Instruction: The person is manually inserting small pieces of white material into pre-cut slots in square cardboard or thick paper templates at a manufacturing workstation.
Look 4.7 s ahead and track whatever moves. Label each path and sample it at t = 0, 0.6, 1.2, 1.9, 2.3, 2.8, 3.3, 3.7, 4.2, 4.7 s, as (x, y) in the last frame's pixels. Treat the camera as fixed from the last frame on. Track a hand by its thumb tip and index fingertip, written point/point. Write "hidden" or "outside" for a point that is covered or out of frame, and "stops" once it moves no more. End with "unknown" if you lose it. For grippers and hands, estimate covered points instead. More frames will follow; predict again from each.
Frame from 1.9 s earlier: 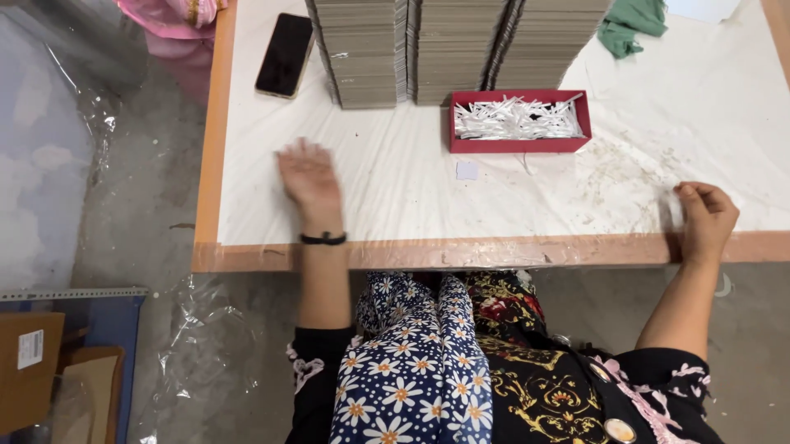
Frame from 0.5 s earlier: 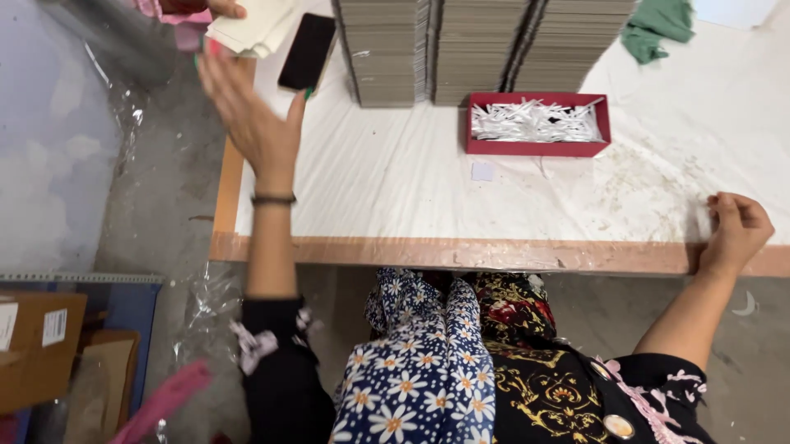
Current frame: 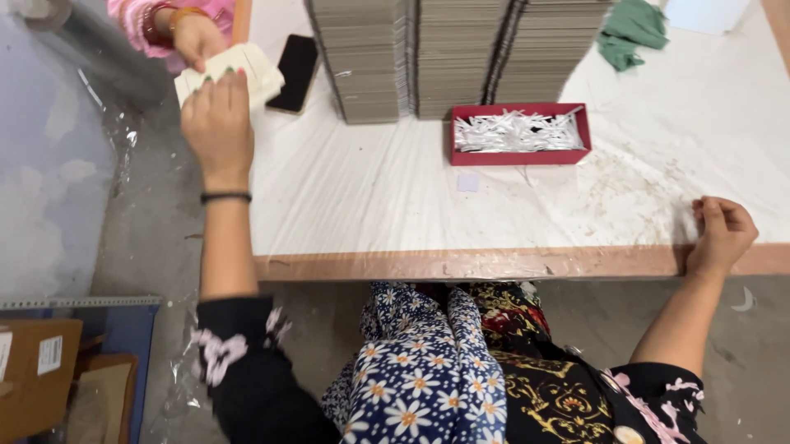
stack of cream square cards: (235, 76) (612, 210) (605, 204) (597, 201) (610, 192) (613, 198) (613, 205) (619, 208) (612, 192) (617, 187)
left hand: (244, 90)/(241, 76) (581, 220)/(598, 229) (583, 217)/(574, 170) (576, 214)/(563, 168) (579, 215)/(567, 164) (580, 213)/(569, 168) (576, 208)/(571, 172) (573, 212)/(564, 171) (586, 207)/(570, 168) (586, 204)/(567, 165)
right hand: (710, 202)/(709, 202) (635, 232)/(639, 189) (601, 226)/(654, 186) (601, 221)/(630, 198) (608, 224)/(640, 198) (611, 227)/(642, 202) (610, 230)/(636, 209) (612, 233)/(634, 212) (627, 218)/(636, 210) (634, 216)/(636, 210)

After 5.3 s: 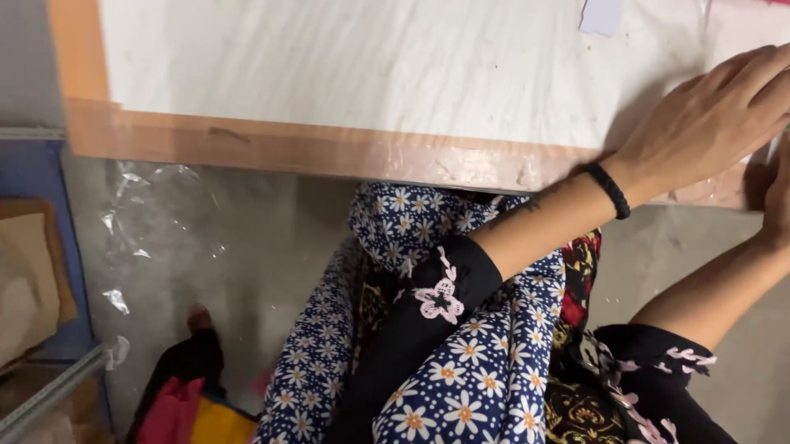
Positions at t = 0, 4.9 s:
left hand: (789, 115)/outside (785, 116)/(776, 105)
right hand: (785, 152)/(767, 162) outside

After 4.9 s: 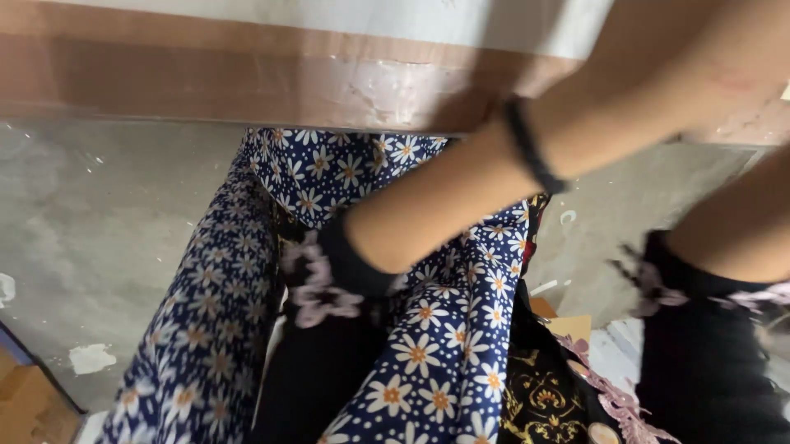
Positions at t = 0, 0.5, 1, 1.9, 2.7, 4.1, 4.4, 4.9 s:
left hand: (722, 38)/(715, 25) (506, 22)/outside outside outside outside outside outside outside
right hand: outside/(774, 39) (585, 21)/(579, 15) (560, 6)/outside outside (128, 278)/(91, 257) outside outside outside

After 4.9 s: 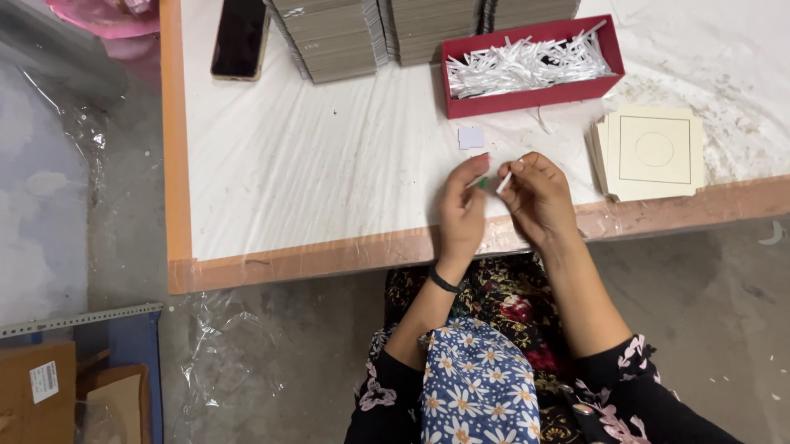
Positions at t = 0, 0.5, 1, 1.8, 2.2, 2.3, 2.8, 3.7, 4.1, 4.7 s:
small white strip: (505, 181) (511, 182) (521, 182) (518, 179) (508, 173) (508, 174) (500, 185) (518, 185) (517, 176) (506, 175)
left hand: (477, 182)/(480, 160) (508, 189)/(509, 180) (506, 187)/(505, 166) (512, 185)/(514, 175) (505, 175)/(497, 150) (505, 177)/(501, 157) (497, 189)/(500, 179) (496, 197)/(509, 173) (513, 202)/(521, 190) (504, 186)/(504, 177)
right hand: (517, 161)/(517, 165) (511, 171)/(507, 167) (528, 163)/(525, 162) (514, 178)/(511, 174) (511, 179)/(506, 173) (512, 181)/(506, 173) (500, 199)/(497, 188) (523, 177)/(512, 178) (520, 175)/(510, 174) (508, 184)/(498, 182)

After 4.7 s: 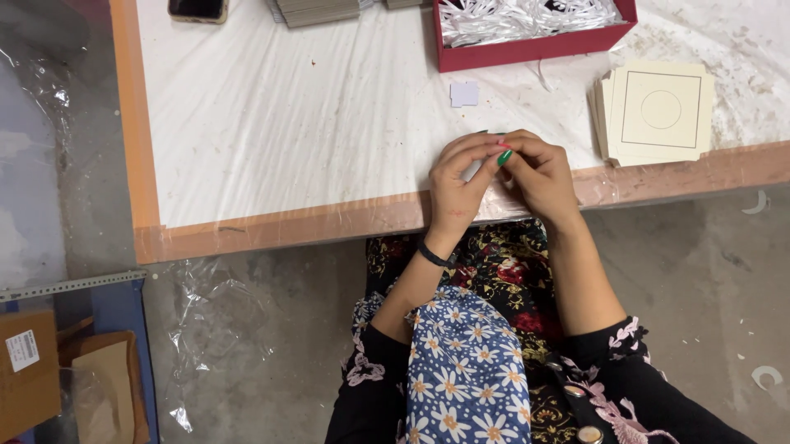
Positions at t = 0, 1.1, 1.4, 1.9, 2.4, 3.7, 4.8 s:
small white strip: (502, 144) (493, 152) (489, 158) (487, 157) (485, 160) (653, 64) (683, 65)
black smartphone: (199, 9) (199, 9) (199, 9) (199, 9) (199, 9) outside outside
left hand: (499, 155)/(500, 145) (489, 161)/(479, 135) (484, 165)/(475, 144) (482, 164)/(471, 141) (479, 163)/(468, 139) outside outside
right hand: (504, 153)/(493, 152) (491, 173)/(489, 165) (486, 178)/(483, 167) (488, 177)/(484, 171) (487, 173)/(484, 173) (665, 75)/(671, 78) (685, 88)/(684, 81)

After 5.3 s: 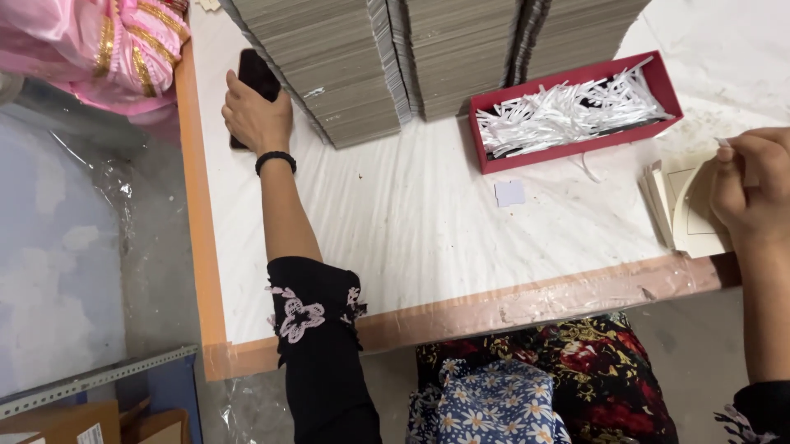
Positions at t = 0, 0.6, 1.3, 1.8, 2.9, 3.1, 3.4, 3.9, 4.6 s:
single cream square card: (709, 201) (715, 207) (731, 208) (706, 200) (525, 169) (525, 152) (500, 150) stops
small white strip: (723, 143) (728, 147) (746, 146) (726, 137) (528, 57) (567, 57) (529, 142) (482, 151) (479, 157)
left hand: (285, 92)/(226, 73) (289, 98)/(227, 75) (292, 96)/(230, 74) (254, 80)/(189, 75) (503, 175)/(497, 112) (480, 160)/(479, 120) (449, 137)/(451, 122) (466, 153)/(465, 135) (468, 154)/(466, 150)
right hand: (728, 155)/(733, 155) (734, 154)/(740, 156) (748, 154)/(747, 156) (734, 152)/(733, 150) (532, 69)/(530, 75) (565, 76)/(557, 83) (540, 139)/(541, 138) (489, 151)/(493, 148) (478, 163)/(484, 147)

